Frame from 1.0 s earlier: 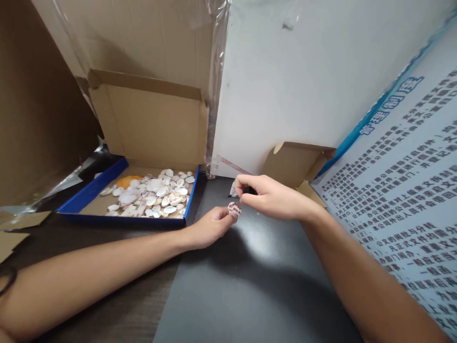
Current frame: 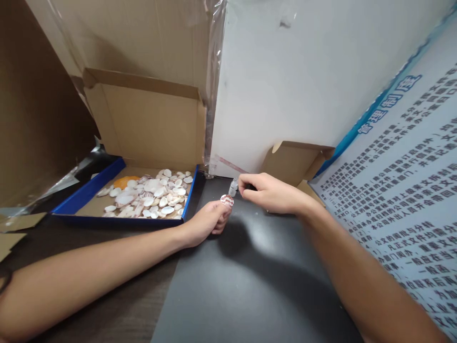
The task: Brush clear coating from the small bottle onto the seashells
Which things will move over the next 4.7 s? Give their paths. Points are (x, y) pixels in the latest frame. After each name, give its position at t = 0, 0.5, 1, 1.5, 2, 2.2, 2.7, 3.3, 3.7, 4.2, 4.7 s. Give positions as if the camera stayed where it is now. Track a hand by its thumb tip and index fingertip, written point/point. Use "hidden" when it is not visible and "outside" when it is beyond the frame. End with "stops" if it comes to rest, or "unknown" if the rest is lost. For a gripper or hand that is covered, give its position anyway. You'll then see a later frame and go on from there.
black bottle cap with applicator brush: (248, 188) (244, 200) (247, 195) (247, 195) (244, 205) (249, 214) (249, 208) (247, 211) (249, 208) (246, 210) (248, 218)
left hand: (232, 209)/(221, 215) (228, 209)/(218, 216) (229, 209)/(222, 216) (229, 205)/(223, 214) (229, 204)/(223, 215) (232, 206)/(228, 219) (233, 205)/(233, 217) (229, 199)/(230, 213) (230, 202)/(229, 215) stops
right hand: (244, 195)/(247, 199) (240, 205)/(242, 210) (242, 201)/(244, 207) (243, 201)/(241, 206) (240, 209)/(237, 208) (244, 217)/(246, 212) (248, 213)/(243, 205) (245, 214)/(241, 214) (244, 212)/(243, 216) (241, 214)/(241, 219) (239, 219)/(248, 229)

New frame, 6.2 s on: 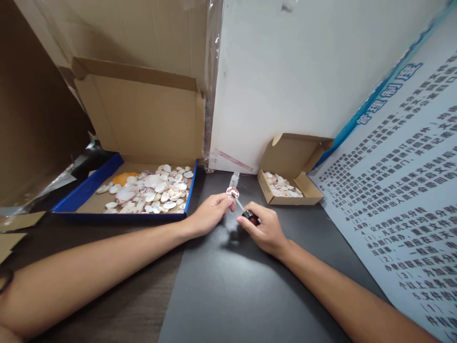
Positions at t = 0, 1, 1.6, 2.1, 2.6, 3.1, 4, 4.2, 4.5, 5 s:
left hand: (233, 199)/(232, 211) (234, 199)/(232, 212) (234, 199)/(233, 213) (235, 199)/(232, 212) (236, 200)/(233, 215) (236, 202)/(234, 216) (240, 206)/(231, 218) stops
right hand: (239, 216)/(247, 221) (234, 223)/(250, 229) (236, 221)/(248, 230) (237, 219)/(249, 229) (234, 221)/(243, 232) (236, 220)/(247, 231) (238, 218)/(252, 230) (236, 219)/(251, 231) stops

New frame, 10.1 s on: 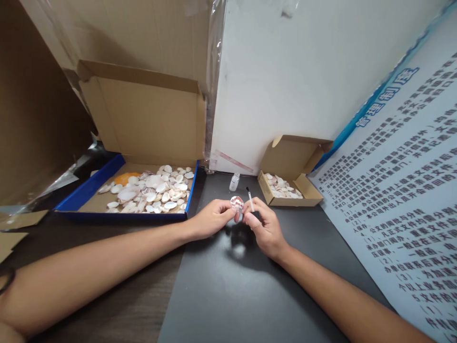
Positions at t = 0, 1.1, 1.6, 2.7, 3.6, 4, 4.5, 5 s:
black bottle cap with applicator brush: (253, 208) (246, 223) (247, 218) (251, 211) (249, 213) (248, 210) (250, 207) (247, 212)
left hand: (241, 209)/(234, 223) (234, 202)/(231, 215) (235, 206)/(231, 218) (234, 204)/(229, 215) (235, 205)/(230, 217) (234, 205)/(230, 216) (234, 199)/(230, 213) (233, 206)/(228, 214)
right hand: (245, 214)/(242, 225) (237, 223)/(251, 235) (237, 219)/(245, 232) (240, 214)/(248, 226) (240, 215)/(254, 230) (244, 216)/(244, 221) (246, 207)/(245, 216) (241, 213)/(234, 212)

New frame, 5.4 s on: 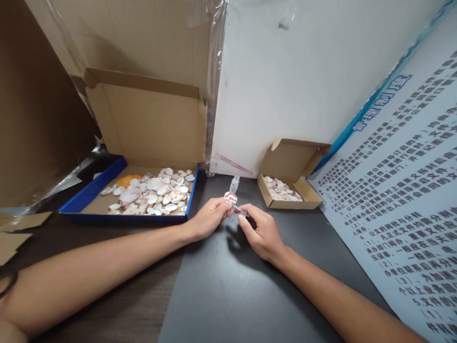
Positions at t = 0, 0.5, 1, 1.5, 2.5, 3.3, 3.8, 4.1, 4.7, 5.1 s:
black bottle cap with applicator brush: (246, 216) (238, 213) (247, 209) (248, 210) (250, 209) (246, 210) (242, 212) (238, 216) (249, 214) (252, 208)
right hand: (240, 216)/(236, 214) (241, 213)/(236, 220) (243, 211)/(249, 215) (244, 211)/(248, 216) (243, 212)/(248, 215) (245, 215)/(248, 221) (240, 220)/(242, 224) (239, 222)/(240, 225) (253, 211)/(248, 223) (256, 207)/(249, 214)

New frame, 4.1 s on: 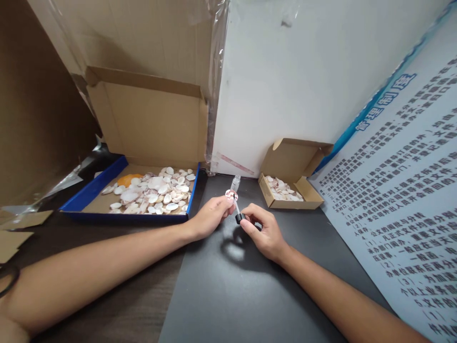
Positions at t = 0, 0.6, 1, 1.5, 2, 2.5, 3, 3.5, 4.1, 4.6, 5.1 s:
black bottle cap with applicator brush: (239, 215) (250, 214) (253, 208) (253, 212) (252, 209) (248, 215) (250, 217) (250, 217) (251, 215) (255, 206) (253, 215)
left hand: (234, 199)/(229, 214) (235, 203)/(229, 216) (235, 205)/(229, 217) (234, 205)/(229, 216) (234, 205)/(228, 216) (234, 206)/(229, 217) (234, 206)/(229, 217) (233, 207)/(229, 216) (235, 205)/(229, 217) (237, 205)/(229, 217) (240, 206)/(228, 217)
right hand: (240, 221)/(241, 225) (254, 211)/(249, 223) (257, 207)/(250, 214) (254, 212)/(250, 218) (254, 213)/(249, 216) (252, 215)/(248, 219) (254, 218)/(253, 224) (252, 217)/(251, 224) (253, 214)/(251, 220) (258, 208)/(254, 215) (255, 211)/(252, 219)

